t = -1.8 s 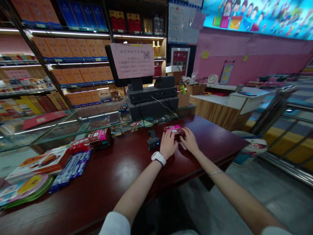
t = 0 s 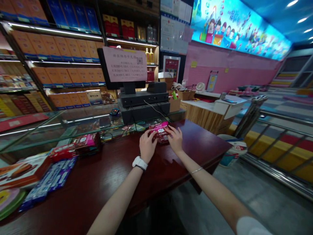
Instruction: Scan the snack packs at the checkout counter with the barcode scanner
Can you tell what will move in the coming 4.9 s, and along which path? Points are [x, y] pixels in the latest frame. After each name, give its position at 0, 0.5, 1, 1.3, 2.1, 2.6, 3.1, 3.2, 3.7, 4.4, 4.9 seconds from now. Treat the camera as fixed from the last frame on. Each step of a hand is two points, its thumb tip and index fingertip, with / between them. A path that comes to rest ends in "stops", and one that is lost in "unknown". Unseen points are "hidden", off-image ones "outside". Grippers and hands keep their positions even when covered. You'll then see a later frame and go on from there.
pink and brown snack pack: [160, 129] [128, 132] [121, 137] [117, 140] [121, 143] [119, 151] [125, 143] [126, 142] [123, 142] stops
left hand: [156, 138]/[156, 132] [121, 141]/[124, 137] [117, 143]/[121, 139] [108, 144]/[113, 140] [118, 142]/[116, 141] [115, 147]/[116, 143] [124, 152]/[119, 135] [123, 152]/[121, 135] [119, 150]/[119, 136] [119, 147]/[119, 138] [118, 143]/[116, 145]
right hand: [169, 134]/[164, 129] [136, 135]/[132, 133] [128, 141]/[124, 139] [124, 143]/[122, 139] [123, 149]/[117, 150] [129, 149]/[120, 139] [130, 149]/[127, 134] [130, 148]/[128, 134] [130, 146]/[125, 135] [130, 140]/[127, 138] [127, 140]/[128, 138]

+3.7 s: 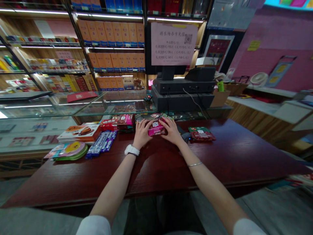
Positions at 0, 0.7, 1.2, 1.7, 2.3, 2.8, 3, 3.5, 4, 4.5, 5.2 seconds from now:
black barcode scanner: [186, 136] [186, 136] [186, 136] [186, 136] [186, 136] [186, 136] [186, 136] [182, 138] [178, 142] [171, 142] [168, 140]
left hand: [151, 135]/[153, 121] [153, 131]/[153, 123] [152, 128]/[149, 129] [151, 126]/[149, 127] [155, 139]/[156, 123] [152, 137]/[155, 124] [151, 136]/[153, 123] [151, 136]/[153, 122] [151, 136]/[152, 122] [150, 136]/[151, 122] [148, 135]/[148, 122]
right hand: [161, 133]/[159, 122] [164, 128]/[160, 125] [161, 127]/[162, 125] [155, 141]/[154, 124] [159, 137]/[157, 125] [158, 137]/[155, 128] [159, 137]/[156, 129] [183, 142]/[181, 132] [181, 144]/[178, 133] [184, 142]/[173, 132] [172, 140]/[164, 133]

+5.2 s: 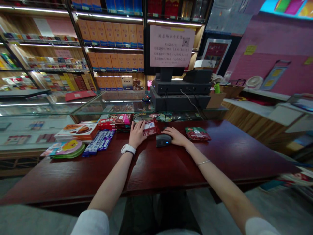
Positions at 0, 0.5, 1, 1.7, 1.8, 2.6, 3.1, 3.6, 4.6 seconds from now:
pink and brown snack pack: [149, 127] [147, 127] [147, 128] [147, 127] [147, 127] [148, 128] [148, 128] [141, 127] [143, 131]
black barcode scanner: [164, 139] [166, 126] [164, 131] [164, 130] [164, 130] [167, 137] [168, 139] [172, 136] [172, 136]
left hand: [145, 134]/[146, 122] [145, 134]/[145, 121] [143, 133]/[144, 121] [143, 134]/[143, 121] [143, 134]/[144, 121] [144, 134]/[145, 122] [144, 134]/[145, 121] [138, 134]/[138, 122] [140, 135]/[139, 124]
right hand: [169, 140]/[161, 133] [167, 133]/[167, 128] [166, 137]/[166, 133] [167, 137]/[167, 132] [168, 136]/[167, 130] [174, 139]/[164, 133] [177, 139]/[165, 134] [150, 130]/[145, 118] [151, 135]/[146, 123]

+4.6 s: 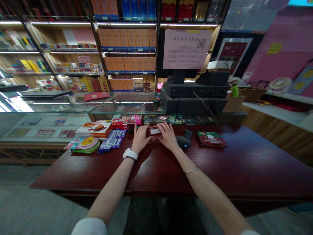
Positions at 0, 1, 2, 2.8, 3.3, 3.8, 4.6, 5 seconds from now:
pink and brown snack pack: [155, 133] [156, 129] [148, 125] [135, 122] [135, 120] stops
left hand: [152, 136]/[150, 125] [150, 135]/[153, 134] [150, 134]/[145, 126] [140, 125]/[133, 122] [135, 124]/[131, 123] [132, 126]/[131, 124] [130, 128]/[130, 121] [132, 128]/[132, 120]
right hand: [162, 136]/[157, 125] [163, 133]/[159, 130] [160, 137]/[152, 126] [141, 131]/[137, 124] [140, 125]/[139, 122] [139, 132]/[138, 128] [140, 133]/[139, 124] [142, 132]/[141, 124]

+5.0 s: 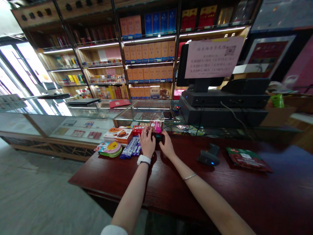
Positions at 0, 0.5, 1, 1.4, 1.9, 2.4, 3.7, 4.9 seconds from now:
green and brown snack pack: [248, 159] [248, 159] [248, 159] [248, 159] [246, 156] [246, 157] [189, 129] [184, 136]
left hand: [152, 136]/[152, 129] [159, 139]/[159, 129] [181, 151]/[186, 144] [226, 172]/[233, 164] [242, 174]/[238, 158] [240, 172]/[241, 159] [187, 140]/[185, 133] [180, 136]/[179, 136]
right hand: [161, 142]/[161, 133] [167, 141]/[166, 129] [198, 153]/[198, 139] [232, 165]/[234, 151] [248, 169]/[256, 156] [253, 169]/[251, 159] [198, 137]/[193, 133] [187, 143]/[184, 139]

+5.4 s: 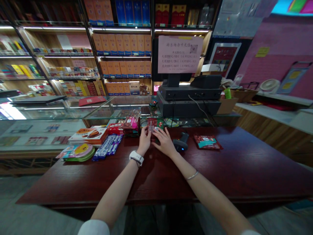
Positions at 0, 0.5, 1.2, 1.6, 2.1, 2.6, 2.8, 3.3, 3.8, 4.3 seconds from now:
green and brown snack pack: [156, 125] [157, 135] [160, 131] [157, 135] [158, 130] [159, 129] [157, 129] [157, 136] [151, 134] [155, 137]
left hand: [150, 131]/[149, 126] [153, 133]/[156, 128] [156, 141]/[155, 124] [154, 143]/[155, 128] [154, 139]/[150, 123] [157, 139]/[152, 124] [156, 133]/[154, 128] [155, 131]/[152, 129] [148, 127]/[143, 124] [152, 130]/[148, 126]
right hand: [154, 141]/[151, 134] [160, 133]/[162, 130] [164, 130]/[166, 124] [161, 144]/[159, 125] [159, 139]/[165, 120] [162, 132]/[164, 133] [161, 133]/[161, 134] [159, 138]/[155, 137] [158, 140]/[161, 123] [159, 142]/[158, 127]

